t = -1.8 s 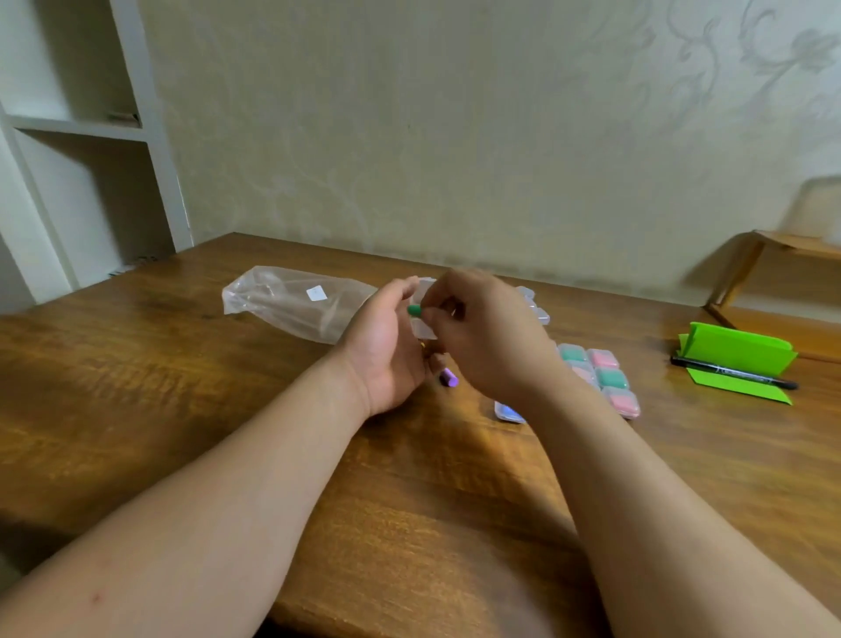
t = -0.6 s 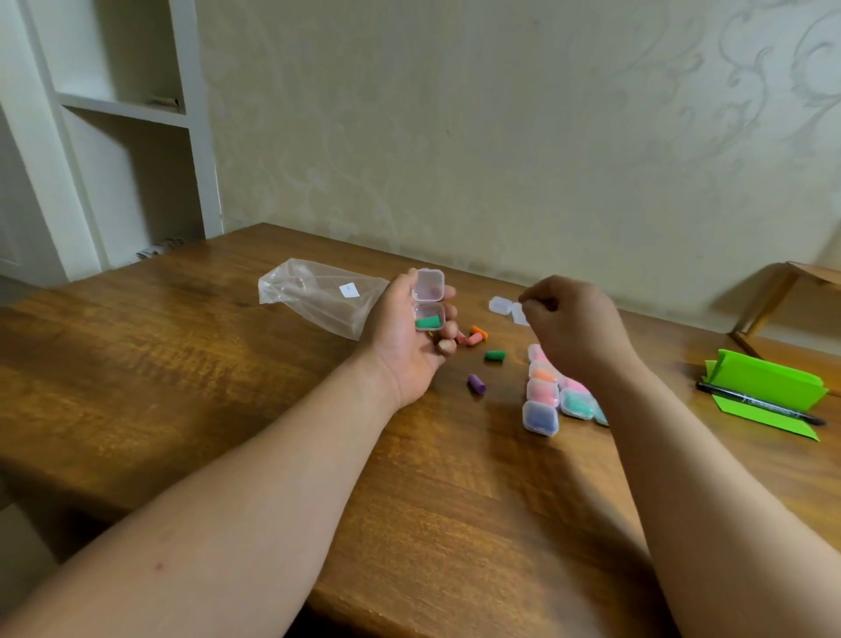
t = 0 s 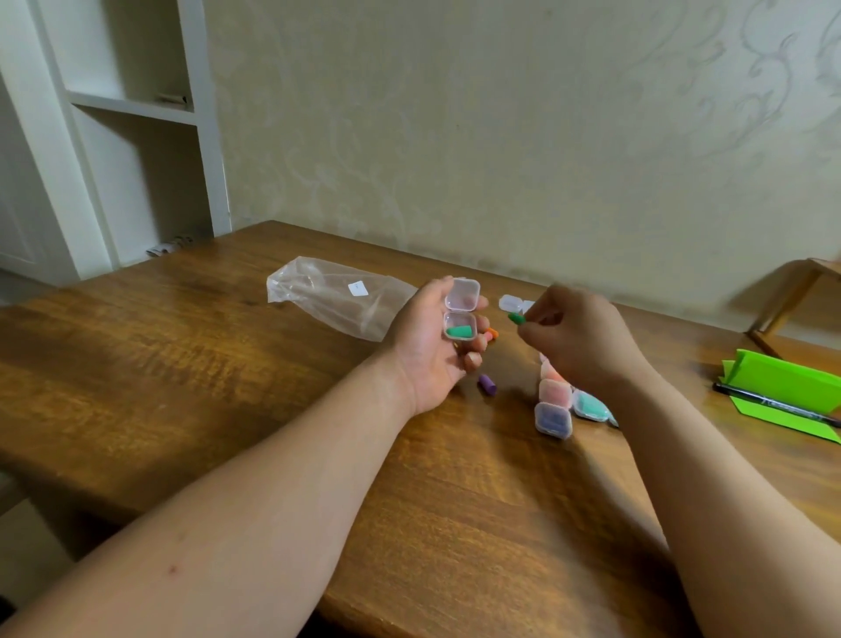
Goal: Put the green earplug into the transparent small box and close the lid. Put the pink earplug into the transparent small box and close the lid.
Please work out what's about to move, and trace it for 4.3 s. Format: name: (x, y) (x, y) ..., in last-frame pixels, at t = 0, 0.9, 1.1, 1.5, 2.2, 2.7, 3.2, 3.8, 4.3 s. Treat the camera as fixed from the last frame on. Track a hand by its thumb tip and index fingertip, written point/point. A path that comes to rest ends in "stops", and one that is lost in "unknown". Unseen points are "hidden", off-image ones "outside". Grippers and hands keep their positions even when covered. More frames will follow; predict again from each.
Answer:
small transparent box: (460, 313) (464, 321) (467, 321) (457, 324) (479, 325) (597, 345) (594, 422) (585, 433) (585, 433)
green earplug: (459, 332) (462, 338) (463, 339) (453, 329) (535, 341) (598, 350) (598, 426) (591, 436) (591, 436)
green earplug: (516, 318) (462, 329) (466, 333) (456, 323) (536, 335) (597, 344) (595, 418) (587, 428) (587, 428)
left hand: (450, 284)/(484, 308) (457, 293)/(490, 313) (456, 291)/(495, 316) (443, 279)/(488, 307) (491, 319)/(493, 300) (512, 316)/(504, 284) (504, 321)/(499, 290) (506, 306)/(501, 288) (477, 247)/(494, 290)
right hand: (525, 327)/(527, 321) (479, 323)/(467, 316) (505, 292)/(500, 295) (467, 325)/(461, 316) (481, 344)/(478, 301) (584, 356)/(577, 323) (584, 431)/(573, 401) (596, 356)/(594, 354) (591, 316)/(589, 306)

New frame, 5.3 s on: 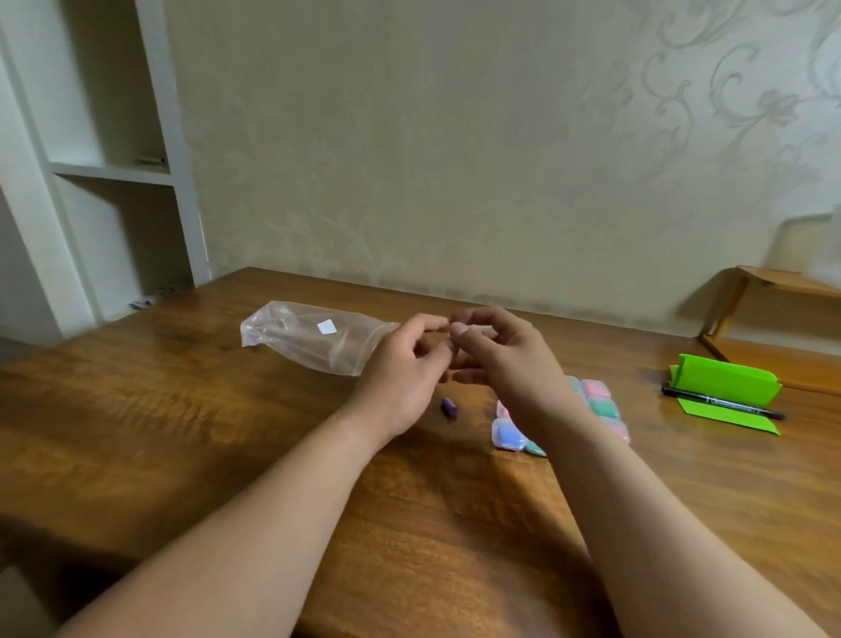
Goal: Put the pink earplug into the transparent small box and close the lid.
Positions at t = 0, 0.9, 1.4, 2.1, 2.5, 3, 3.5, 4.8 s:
small transparent box: (455, 341) (461, 358) (458, 362) (455, 355) (408, 351) (352, 326) (367, 328) (403, 342)
pink earplug: hidden hidden hidden hidden hidden (444, 365) (431, 361) (405, 360)
left hand: (449, 331)/(455, 317) (464, 363)/(469, 344) (464, 364)/(466, 349) (451, 371)/(453, 349) (405, 314)/(443, 338) (350, 312)/(378, 318) (368, 314)/(393, 324) (398, 322)/(426, 329)
right hand: (457, 326)/(454, 323) (466, 348)/(472, 356) (465, 350)/(470, 358) (483, 334)/(473, 338) (428, 311)/(420, 322) (450, 347)/(441, 342) (436, 357)/(446, 362) (435, 333)/(427, 334)

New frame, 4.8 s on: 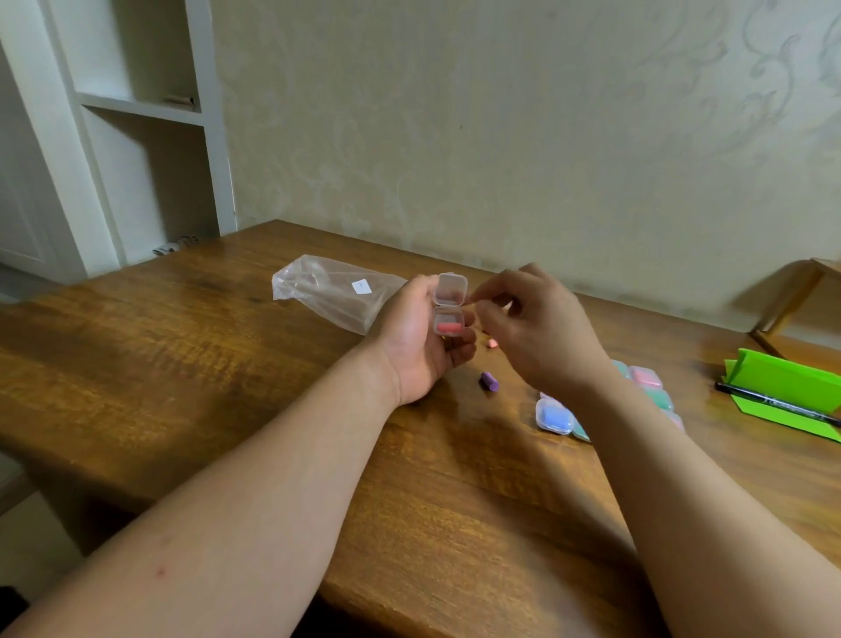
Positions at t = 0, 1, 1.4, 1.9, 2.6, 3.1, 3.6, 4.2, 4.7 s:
small transparent box: (449, 308) (466, 311) (466, 314) (467, 317) (461, 321) (472, 324) (477, 323) (673, 382) (642, 438)
pink earplug: (449, 328) (464, 332) (465, 335) (463, 340) (459, 328) hidden hidden (666, 383) (636, 440)
pink earplug: (493, 343) (505, 293) (497, 277) (468, 324) (464, 320) hidden hidden (677, 379) (645, 436)
left hand: (444, 286)/(473, 297) (449, 282)/(487, 306) (451, 284)/(487, 304) (456, 293)/(501, 313) (449, 280)/(495, 311) (481, 322)/(487, 304) (489, 322)/(494, 305) (499, 302)/(512, 301) (488, 303)/(503, 306)
right hand: (485, 302)/(475, 302) (506, 290)/(503, 295) (496, 284)/(502, 288) (468, 327)/(470, 321) (476, 303)/(470, 311) (474, 346)/(480, 285) (478, 337)/(479, 304) (654, 385)/(656, 365) (624, 444)/(619, 419)

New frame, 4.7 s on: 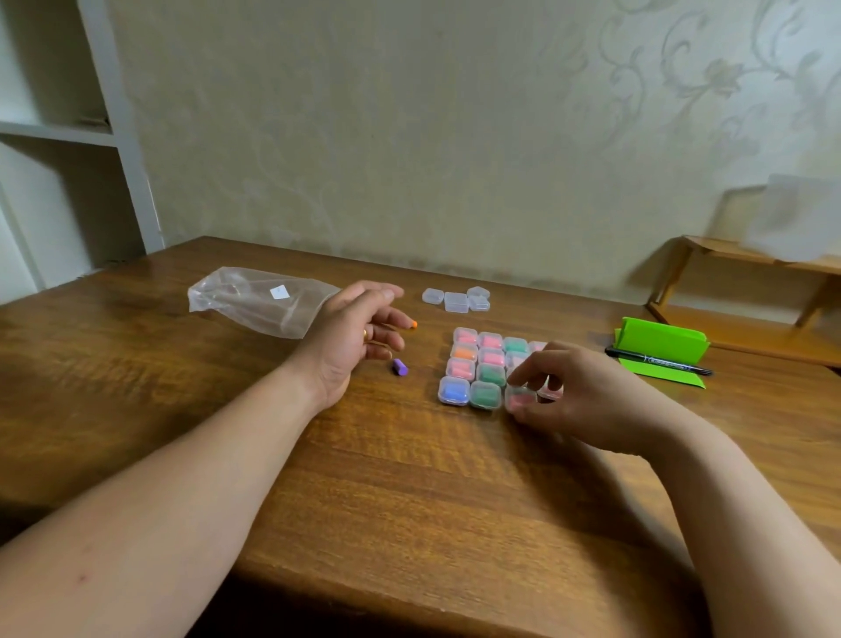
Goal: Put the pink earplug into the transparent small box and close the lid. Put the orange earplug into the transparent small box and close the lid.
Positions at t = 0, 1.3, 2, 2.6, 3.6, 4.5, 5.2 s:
small transparent box: (432, 296) (429, 295) (440, 281) (404, 309) (426, 319) (309, 279) (322, 289)
orange earplug: hidden (355, 338) (355, 338) (355, 338) (355, 338) (355, 338) (368, 328)
left hand: (386, 295)/(403, 297) (330, 232)/(362, 249) (419, 278)/(432, 283) (402, 314)/(407, 291) (418, 333)/(420, 308) (295, 258)/(329, 263) (318, 271)/(348, 277)
right hand: (510, 407)/(509, 386) (425, 294)/(420, 276) (422, 284)/(426, 267) (408, 299)/(411, 299) (452, 308)/(439, 309) (398, 309)/(387, 306) (360, 325)/(361, 330)

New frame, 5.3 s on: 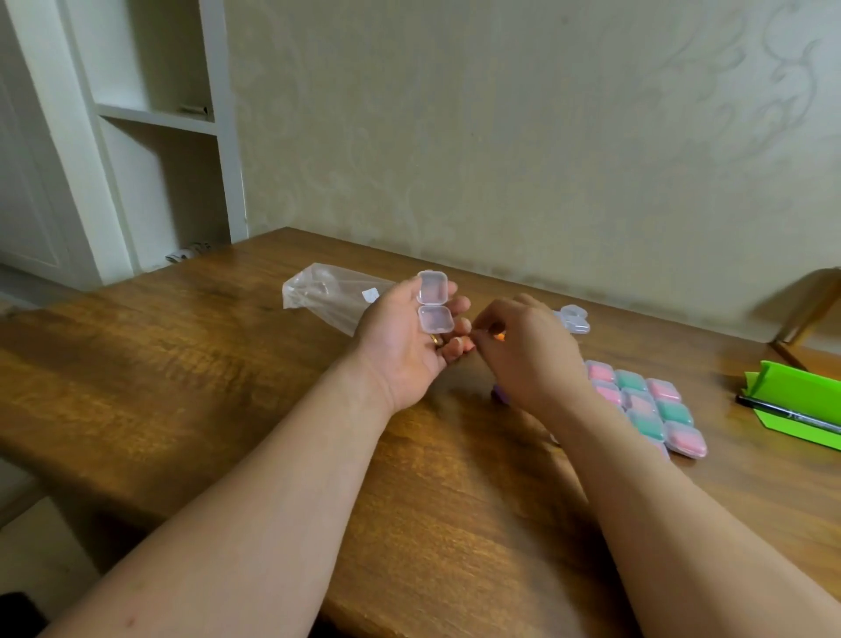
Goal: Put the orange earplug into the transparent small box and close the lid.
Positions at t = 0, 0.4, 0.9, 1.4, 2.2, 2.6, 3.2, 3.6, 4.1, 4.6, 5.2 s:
small transparent box: (435, 304) (451, 328) (450, 327) (406, 296) (471, 326) (478, 334) (481, 338) (478, 344) (485, 330) (494, 339) (497, 340)
orange earplug: (469, 343) (461, 324) (448, 348) (408, 317) (472, 345) (477, 357) (476, 360) (476, 355) (485, 332) hidden hidden
orange earplug: (459, 345) (459, 345) (459, 345) (459, 345) (520, 307) (480, 335) (475, 352) (478, 348) (486, 327) hidden hidden
left hand: (430, 286)/(459, 293) (450, 307)/(467, 314) (445, 302)/(476, 313) (402, 274)/(432, 282) (457, 301)/(486, 313) (470, 311)/(508, 327) (462, 302)/(506, 327) (462, 294)/(504, 329) (486, 309)/(516, 324) (503, 332)/(519, 340) (507, 328)/(519, 343)
right hand: (479, 330)/(476, 330) (474, 330)/(472, 330) (461, 336)/(459, 331) (468, 334)/(461, 316) (522, 311)/(527, 307) (492, 333)/(493, 336) (487, 341)/(506, 291) (477, 368)/(482, 322) (490, 339)/(492, 327) (489, 361)/(495, 308) (506, 360)/(494, 320)

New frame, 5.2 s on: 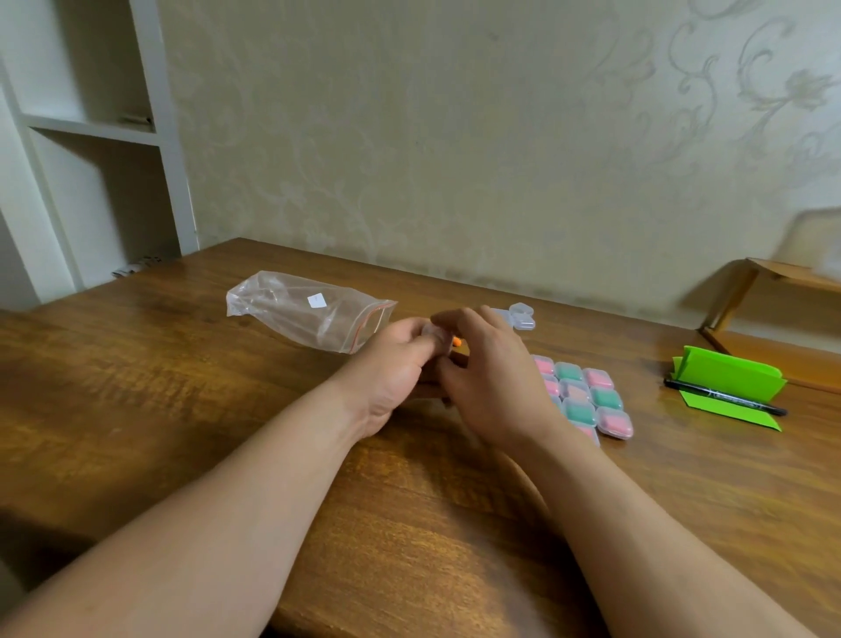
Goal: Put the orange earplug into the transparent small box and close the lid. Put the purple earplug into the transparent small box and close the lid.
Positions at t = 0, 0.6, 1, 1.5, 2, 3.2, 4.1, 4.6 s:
small transparent box: (438, 339) (624, 393) (623, 446) (620, 447) (620, 447) (620, 447) (620, 447) hidden
orange earplug: hidden (622, 396) (622, 449) (619, 452) (619, 452) (619, 452) hidden hidden
orange earplug: hidden (624, 390) (623, 441) (617, 444) (617, 444) (617, 444) hidden hidden
small transparent box: (520, 310) (520, 310) (520, 310) (520, 310) (520, 310) (438, 309) (437, 325) (442, 343)
left hand: (446, 328)/(458, 341) (437, 315)/(460, 316) (455, 326)/(471, 331) (438, 301)/(460, 309) (436, 241)/(454, 251) (431, 318)/(430, 292) (432, 319)/(436, 308) (440, 346)/(450, 323)
right hand: (447, 358)/(435, 321) (614, 399)/(618, 376) (608, 447)/(619, 434) (604, 414)/(612, 402) (547, 300)/(535, 280) (446, 316)/(435, 296) (452, 311)/(447, 305) (444, 327)/(451, 335)

